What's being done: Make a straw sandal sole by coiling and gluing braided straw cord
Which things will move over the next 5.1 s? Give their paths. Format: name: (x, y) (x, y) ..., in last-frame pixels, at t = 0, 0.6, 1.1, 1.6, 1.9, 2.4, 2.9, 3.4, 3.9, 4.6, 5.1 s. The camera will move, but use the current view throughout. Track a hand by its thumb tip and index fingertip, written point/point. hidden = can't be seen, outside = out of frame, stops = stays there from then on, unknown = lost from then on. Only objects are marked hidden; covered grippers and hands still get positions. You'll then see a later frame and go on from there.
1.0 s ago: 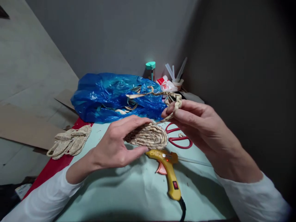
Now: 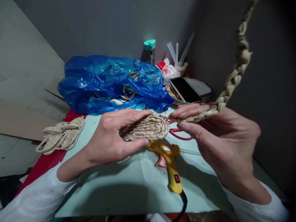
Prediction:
coiled straw sole with braided cord tail: (146, 128) (145, 125) (145, 121) (146, 120) (144, 119) (138, 127) (143, 122) (145, 125) (149, 127) (147, 128) (150, 140)
left hand: (147, 137)/(151, 114) (149, 134)/(150, 112) (148, 128)/(148, 110) (148, 127)/(147, 108) (148, 127)/(147, 108) (148, 126)/(145, 110) (147, 126)/(145, 109) (148, 133)/(148, 111) (155, 136)/(151, 114) (149, 133)/(150, 113) (157, 132)/(164, 128)
right hand: (179, 122)/(182, 119) (173, 122)/(174, 121) (168, 118)/(168, 118) (169, 120)/(168, 119) (167, 123)/(164, 120) (168, 124)/(164, 123) (168, 134)/(161, 128) (175, 151)/(159, 137) (175, 137)/(167, 130) (168, 133)/(165, 124) (179, 126)/(184, 109)

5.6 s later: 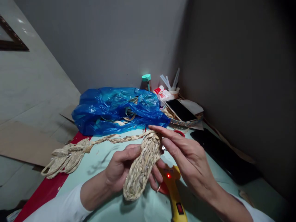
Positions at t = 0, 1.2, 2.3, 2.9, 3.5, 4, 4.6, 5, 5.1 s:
coiled straw sole with braided cord tail: (142, 165) (142, 165) (134, 135) (135, 142) (119, 135) (125, 135) (127, 142) (132, 145) (133, 145)
left hand: (141, 145)/(163, 160) (140, 145)/(161, 162) (141, 140)/(133, 122) (143, 136)/(134, 117) (118, 119)/(117, 119) (108, 123)/(112, 118) (111, 127)/(111, 121) (69, 108)/(67, 112) (76, 111)/(74, 115)
right hand: (164, 139)/(151, 129) (164, 134)/(153, 126) (165, 129)/(161, 130) (147, 153)/(143, 145) (149, 136)/(154, 143) (131, 139)/(132, 134) (137, 145)/(137, 144) (141, 144)/(139, 142) (142, 143)/(140, 140)

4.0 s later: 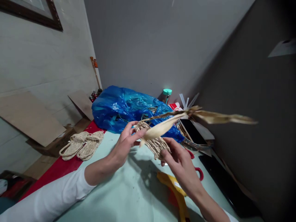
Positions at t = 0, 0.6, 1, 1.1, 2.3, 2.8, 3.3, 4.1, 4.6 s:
coiled straw sole with braided cord tail: (154, 142) (156, 150) (157, 153) (158, 153) (158, 152) (160, 154) (162, 155) (158, 153) (154, 161)
left hand: (145, 129)/(142, 123) (144, 133)/(142, 126) (115, 105)/(112, 108) (118, 109)/(116, 112) (145, 132)/(146, 130) (143, 136)/(145, 131) (144, 140)/(149, 138) (148, 141)/(148, 138) (148, 145)/(148, 144)
right hand: (161, 148)/(157, 143) (166, 156)/(161, 154) (168, 155)/(162, 152) (169, 154)/(163, 151) (170, 152)/(163, 151) (170, 155)/(162, 152) (172, 155)/(165, 151) (168, 154)/(161, 148) (166, 154)/(161, 146)

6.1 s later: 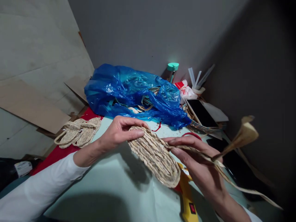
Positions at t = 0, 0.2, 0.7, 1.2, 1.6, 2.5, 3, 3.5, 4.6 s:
coiled straw sole with braided cord tail: (154, 156) (156, 159) (161, 168) (161, 164) (158, 162) (155, 148) (161, 150) (160, 154) (162, 159)
left hand: (147, 133)/(149, 130) (148, 136)/(151, 131) (150, 141)/(154, 137) (153, 142)/(156, 139) (151, 138)/(152, 137) (148, 130)/(150, 129) (153, 154)/(164, 134) (149, 153)/(161, 140) (153, 159)/(167, 146)
right hand: (170, 146)/(170, 145) (175, 148)/(174, 150) (179, 145)/(186, 158) (170, 147)/(167, 147) (172, 153)/(163, 148) unknown

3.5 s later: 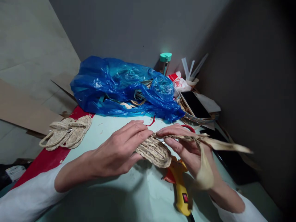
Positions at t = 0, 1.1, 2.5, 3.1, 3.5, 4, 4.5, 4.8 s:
coiled straw sole with braided cord tail: (152, 150) (154, 155) (132, 110) (137, 112) (144, 121) (153, 145) (154, 141) (157, 133)
left hand: (141, 149)/(153, 135) (145, 154)/(159, 140) (132, 114)/(132, 100) (136, 116)/(137, 103) (142, 125)/(145, 107) (143, 145)/(157, 129) (146, 143)/(162, 130) (147, 135)/(144, 101)
right hand: (166, 138)/(161, 137) (170, 147)/(164, 148) (155, 139)/(160, 139) (191, 136)/(181, 137) (190, 133)/(184, 131) (165, 142)/(160, 126) (164, 137)/(165, 131) (174, 132)/(174, 131)

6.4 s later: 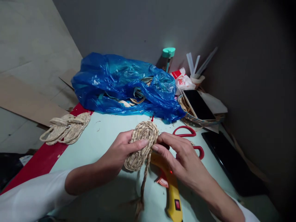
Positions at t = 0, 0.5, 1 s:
left hand: (150, 140)/(155, 136) (152, 145)/(151, 146) (156, 154)/(153, 145)

